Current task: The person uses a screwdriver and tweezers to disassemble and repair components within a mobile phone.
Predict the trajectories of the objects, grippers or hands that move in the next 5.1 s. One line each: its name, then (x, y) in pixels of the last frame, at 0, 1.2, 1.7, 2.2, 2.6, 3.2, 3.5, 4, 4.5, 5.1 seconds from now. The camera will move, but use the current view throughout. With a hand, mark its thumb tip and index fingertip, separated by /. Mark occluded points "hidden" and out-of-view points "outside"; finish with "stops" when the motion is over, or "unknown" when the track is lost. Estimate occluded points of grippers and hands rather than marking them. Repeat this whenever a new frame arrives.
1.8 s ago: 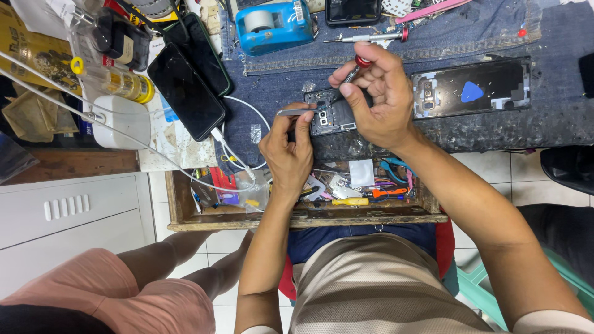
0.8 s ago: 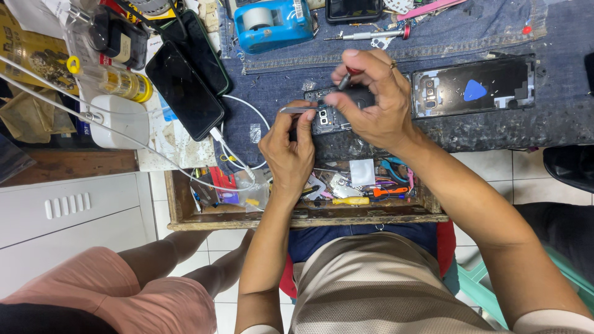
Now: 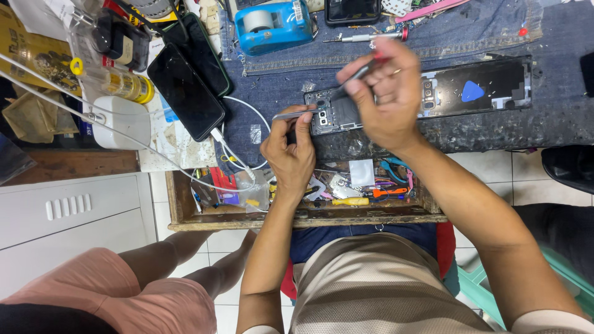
silver screwdriver with red cap: (355, 77) (544, 89) (537, 90) (534, 92) (490, 81) (377, 64) (370, 69) (368, 60) (374, 49) (374, 59)
curved metal tweezers: (293, 114) (375, 51) (342, 49) (358, 51) (305, 58) (324, 84) (328, 81) stops
left hand: (307, 113)/(304, 108) (348, 62)/(360, 43) (344, 128)/(329, 83) (331, 54)/(333, 48) (313, 67)/(311, 61) (332, 88)/(330, 81) (335, 86)/(332, 79) stops
right hand: (348, 82)/(378, 39) (540, 86)/outside (536, 88)/outside (539, 90)/outside (475, 83)/(549, 52) (370, 66)/(394, 28) (359, 74)/(374, 41) (362, 60)/(368, 26) (364, 55)/(380, 19) (372, 58)/(382, 22)

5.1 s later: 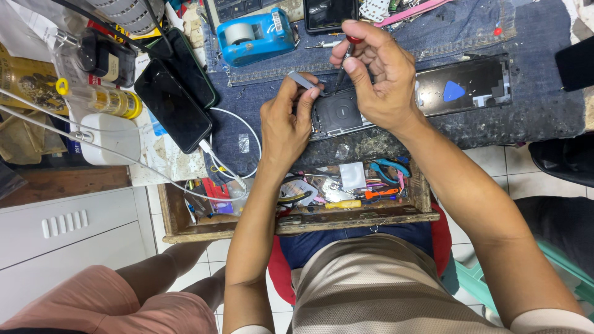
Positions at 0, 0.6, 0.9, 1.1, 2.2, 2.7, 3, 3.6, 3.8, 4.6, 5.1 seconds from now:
silver screwdriver with red cap: (345, 61) (343, 71) (344, 58) (350, 57) (346, 61) (553, 78) (540, 83) (537, 80) (531, 78) (527, 77) (510, 79)
curved metal tweezers: (306, 83) (305, 82) (306, 83) (306, 83) (309, 90) (341, 85) (434, 69) (345, 43) (254, 88) (279, 130) (277, 132)
left hand: (315, 88)/(313, 82) (315, 88)/(313, 82) (316, 88)/(314, 82) (317, 89)/(314, 82) (318, 93)/(316, 88) (346, 89)/(344, 84) (437, 75)/(435, 68) (358, 61)/(357, 54) (275, 96)/(269, 97) (306, 149)/(276, 125) (304, 152)/(276, 129)
right hand: (344, 61)/(349, 25) (324, 82)/(337, 54) (338, 61)/(343, 32) (338, 60)/(349, 28) (332, 77)/(351, 33) (533, 77)/outside (530, 80)/outside (524, 80)/outside (521, 80)/outside (520, 80)/outside (522, 76)/(532, 73)

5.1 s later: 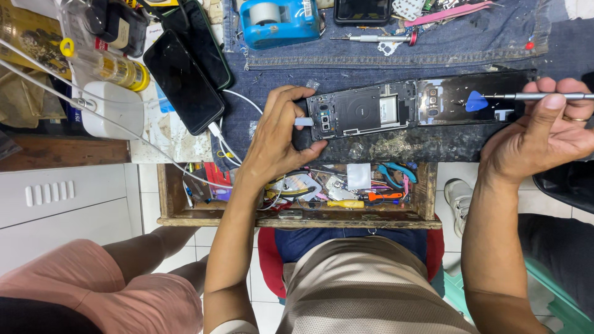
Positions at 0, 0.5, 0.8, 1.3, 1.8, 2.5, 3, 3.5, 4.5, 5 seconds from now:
silver screwdriver with red cap: (543, 96) (544, 97) (543, 100) (455, 41) (488, 35) stops
curved metal tweezers: (302, 122) (300, 119) (298, 118) (296, 117) (286, 131) (349, 159) (395, 134) (432, 112) (445, 136) (438, 143)
opened black phone with exposed internals: (360, 110) (359, 111) (359, 113) (357, 115) (354, 115) (357, 175) (351, 215) (341, 161) (352, 156) (355, 156)
left hand: (323, 146)/(300, 118) (322, 146)/(300, 117) (324, 146)/(297, 116) (325, 149)/(298, 118) (324, 137)/(290, 117) (365, 199)/(370, 186) (353, 224)/(381, 173) (345, 147)/(376, 139) (362, 147)/(386, 135) (368, 146)/(384, 136)
right hand: (554, 95)/(562, 93) (551, 95)/(563, 94) (553, 96)/(570, 94) (453, 50)/(455, 32) (357, 149)/(352, 82) (384, 154)/(385, 144) (440, 104)/(417, 114) (403, 107)/(398, 99) (418, 138)/(421, 122) (403, 139)/(410, 132)

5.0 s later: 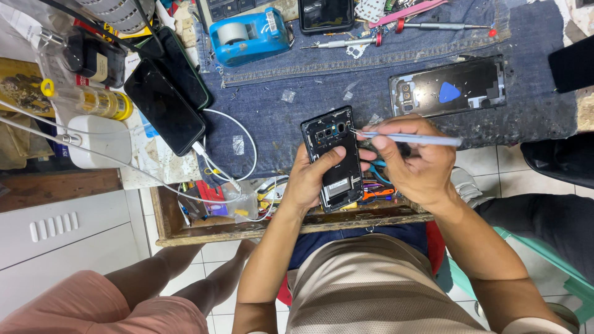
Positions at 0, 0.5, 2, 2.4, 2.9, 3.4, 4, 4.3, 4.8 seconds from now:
curved metal tweezers: (408, 137) (411, 116) (411, 128) (400, 121) (409, 123) (409, 125) (384, 150) stops
left hand: (344, 148)/(359, 136) (343, 150)/(362, 136) (344, 150)/(361, 139) (338, 150)/(360, 138) (340, 150)/(359, 139) (341, 150)/(357, 137) (340, 149)/(343, 137) (340, 149)/(344, 136) (341, 148)/(350, 134)
right hand: (374, 137)/(381, 130) (389, 118)/(389, 123) (377, 131)/(386, 128) (381, 127)/(379, 123) (383, 131)/(384, 124) (383, 131)/(383, 124) (357, 145)/(367, 136) stops

